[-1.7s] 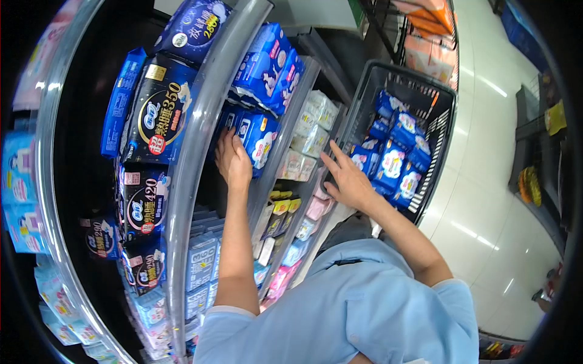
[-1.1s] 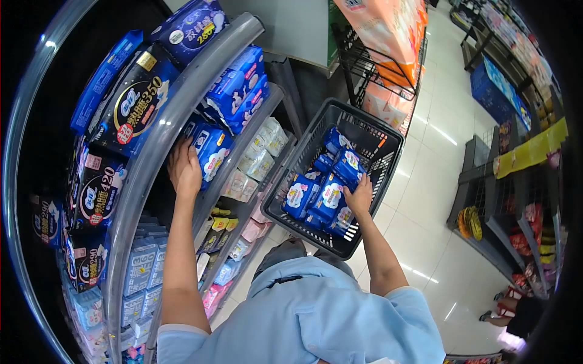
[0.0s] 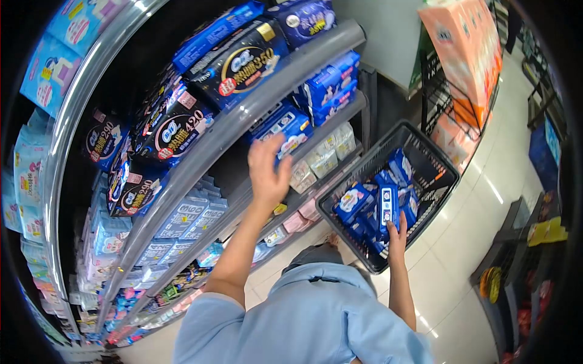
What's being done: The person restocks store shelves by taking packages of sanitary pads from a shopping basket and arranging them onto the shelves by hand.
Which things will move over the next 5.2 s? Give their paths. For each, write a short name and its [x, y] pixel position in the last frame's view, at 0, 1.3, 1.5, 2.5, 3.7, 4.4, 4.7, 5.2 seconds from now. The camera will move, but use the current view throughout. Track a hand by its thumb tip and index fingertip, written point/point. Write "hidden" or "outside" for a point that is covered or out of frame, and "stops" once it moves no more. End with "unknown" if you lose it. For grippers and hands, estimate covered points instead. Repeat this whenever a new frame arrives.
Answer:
blue sanitary pad pack: [388, 206] [228, 151] [228, 141] [234, 141] hidden hidden hidden hidden
blue sanitary pad pack: [380, 212] [380, 212] [380, 212] [380, 212] [380, 212] [384, 205] [382, 207] [329, 224]
left hand: [289, 157]/[281, 139] [219, 154]/[202, 147] [213, 144]/[201, 143] [233, 153]/[211, 136] [204, 123]/[195, 117] [208, 128]/[198, 121] [246, 178]/[233, 165] [337, 248]/[328, 226]
right hand: [389, 222]/[400, 212] [322, 268]/[324, 244] [321, 266]/[324, 244] [322, 257]/[327, 238] [333, 253]/[342, 239] [367, 202]/[396, 207] [371, 211]/[398, 209] [325, 263]/[352, 227]

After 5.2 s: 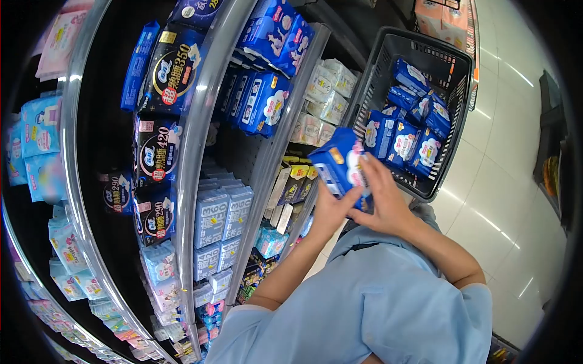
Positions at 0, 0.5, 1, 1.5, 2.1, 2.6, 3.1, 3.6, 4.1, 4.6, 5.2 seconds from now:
blue sanitary pad pack: [342, 166] [242, 165] [213, 139] [217, 132] hidden hidden hidden hidden hidden hidden hidden
blue sanitary pad pack: [437, 116] [437, 116] [437, 116] [437, 116] [437, 116] [432, 107] [428, 105] [363, 146] [249, 163] [243, 161] [219, 143]
left hand: [359, 188]/[343, 168] [230, 168]/[236, 158] [214, 141]/[201, 145] [224, 134]/[200, 131] [220, 131]/[195, 134] [223, 126]/[210, 135] [314, 167]/[306, 148] [352, 154]/[358, 148] [240, 172]/[242, 164] [229, 165]/[235, 159] [216, 144]/[200, 149]
right hand: [353, 210]/[363, 159] [356, 207]/[353, 182] [376, 190]/[375, 172] [381, 186]/[383, 170] [384, 168]/[388, 156] [421, 122]/[437, 97] [420, 119]/[434, 106] [369, 211]/[359, 186] [374, 201]/[369, 183] [382, 196]/[379, 183] [383, 195]/[380, 183]

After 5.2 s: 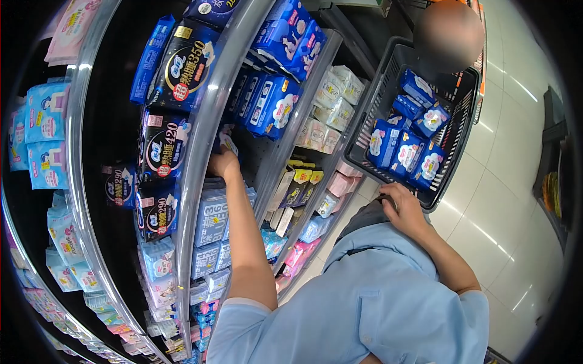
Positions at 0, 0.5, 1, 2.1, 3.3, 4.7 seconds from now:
blue sanitary pad pack: [225, 143] [231, 130] [232, 133] [225, 130] [225, 137] hidden
blue sanitary pad pack: [408, 153] [408, 153] [408, 153] [407, 152] [399, 153] [240, 136]
left hand: [222, 144]/[205, 147] [235, 139]/[216, 127] [234, 140]/[214, 129] [235, 137]/[212, 127] [387, 190]/[362, 146] [245, 144]/[221, 133]
right hand: [386, 203]/[384, 192] [385, 202]/[384, 192] [382, 198]/[381, 189] [406, 166]/[416, 151] [413, 128]/[420, 127] [385, 191]/[388, 178]

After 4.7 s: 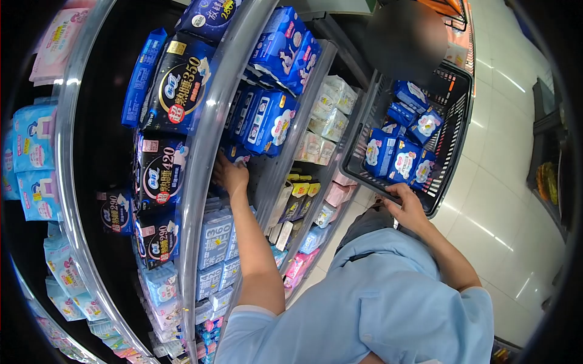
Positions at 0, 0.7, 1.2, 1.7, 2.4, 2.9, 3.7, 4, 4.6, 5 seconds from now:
blue sanitary pad pack: [236, 154] [239, 150] [235, 152] [226, 175] [226, 175] hidden hidden hidden hidden hidden
blue sanitary pad pack: [379, 151] [380, 152] [381, 150] [382, 178] [260, 178] [242, 182] [244, 168] [248, 163] stops
left hand: [242, 162]/[217, 151] [247, 155]/[222, 144] [246, 158]/[216, 148] [326, 204]/[314, 182] [267, 193]/[233, 180] [246, 187]/[221, 184] [247, 181]/[223, 166] [249, 173]/[228, 158] [251, 169]/[227, 154] [251, 168]/[227, 152]
right hand: [387, 203]/[389, 189] [388, 157]/[399, 148] [381, 151]/[397, 147] [394, 177]/[393, 169] [359, 209]/[353, 200] [363, 200]/[358, 195] [369, 196]/[365, 192] [371, 195]/[366, 192] [401, 163]/[424, 150] [387, 163]/[413, 154]

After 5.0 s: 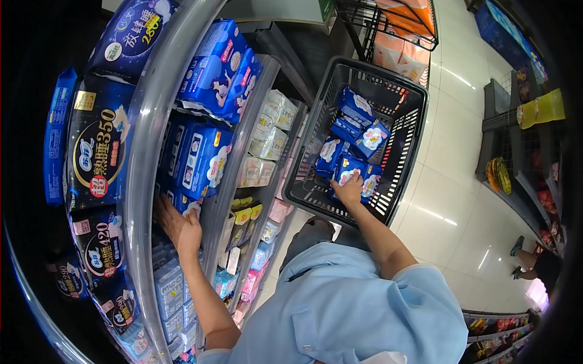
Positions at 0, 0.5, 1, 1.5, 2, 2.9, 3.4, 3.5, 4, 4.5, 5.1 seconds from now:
blue sanitary pad pack: [185, 202] [185, 204] [169, 211] stops
blue sanitary pad pack: [349, 175] [350, 166] [262, 231] [195, 227] [192, 224] [195, 212] [193, 213] [192, 213] [191, 217] [192, 219] [191, 224]
blue sanitary pad pack: [370, 184] [370, 184] [370, 184] [370, 184] [370, 184] [370, 184] [370, 184] [370, 184] [361, 184] [363, 187] [350, 190]
left hand: [190, 210]/[163, 196] [192, 213]/[163, 200] [277, 265]/[233, 241] [203, 253]/[176, 238] [198, 249]/[172, 234] [201, 237]/[168, 222] [205, 230]/[168, 220] [204, 225]/[169, 216] [215, 216]/[176, 204] [216, 218]/[177, 204] [262, 244]/[221, 219]
right hand: [331, 183]/[359, 171] [342, 174]/[370, 160] [261, 247]/[276, 202] [245, 256]/[241, 225] [220, 261]/[210, 222] [219, 249]/[209, 219] [323, 190]/[322, 182] [338, 185]/[341, 175] [361, 173]/[369, 157] [360, 173]/[358, 169] [371, 204]/[371, 179]

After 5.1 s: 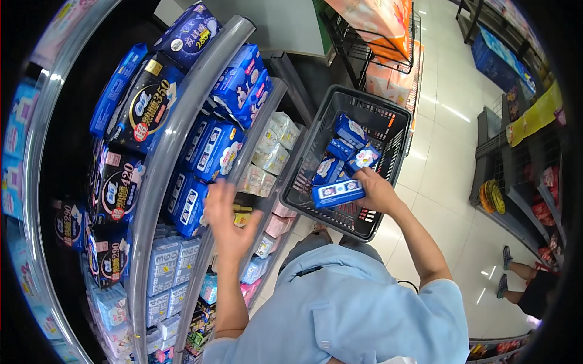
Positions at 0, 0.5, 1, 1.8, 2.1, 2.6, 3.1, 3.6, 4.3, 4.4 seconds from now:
blue sanitary pad pack: [339, 192] [253, 199] [195, 159] [182, 133] [183, 133] [177, 142] hidden hidden hidden hidden
blue sanitary pad pack: [341, 149] [341, 149] [341, 149] [341, 149] [341, 149] [341, 149] [341, 151] [324, 175] [213, 154] [216, 151]
left hand: [259, 215]/[229, 183] [241, 229]/[222, 205] [173, 176]/[180, 175] [150, 147]/[147, 146] [147, 151]/[143, 151] [145, 160]/[140, 160] [181, 189]/[168, 182] [315, 175]/[313, 174] [215, 180]/[186, 155] [209, 176]/[188, 151]
right hand: [357, 201]/[356, 178] [297, 215]/[294, 174] [321, 219]/[321, 198] [342, 219]/[343, 205] [339, 207]/[341, 194] [342, 161]/[356, 143] [341, 159]/[350, 144] [335, 206]/[335, 176] [323, 230]/[321, 209] [324, 231]/[321, 213]

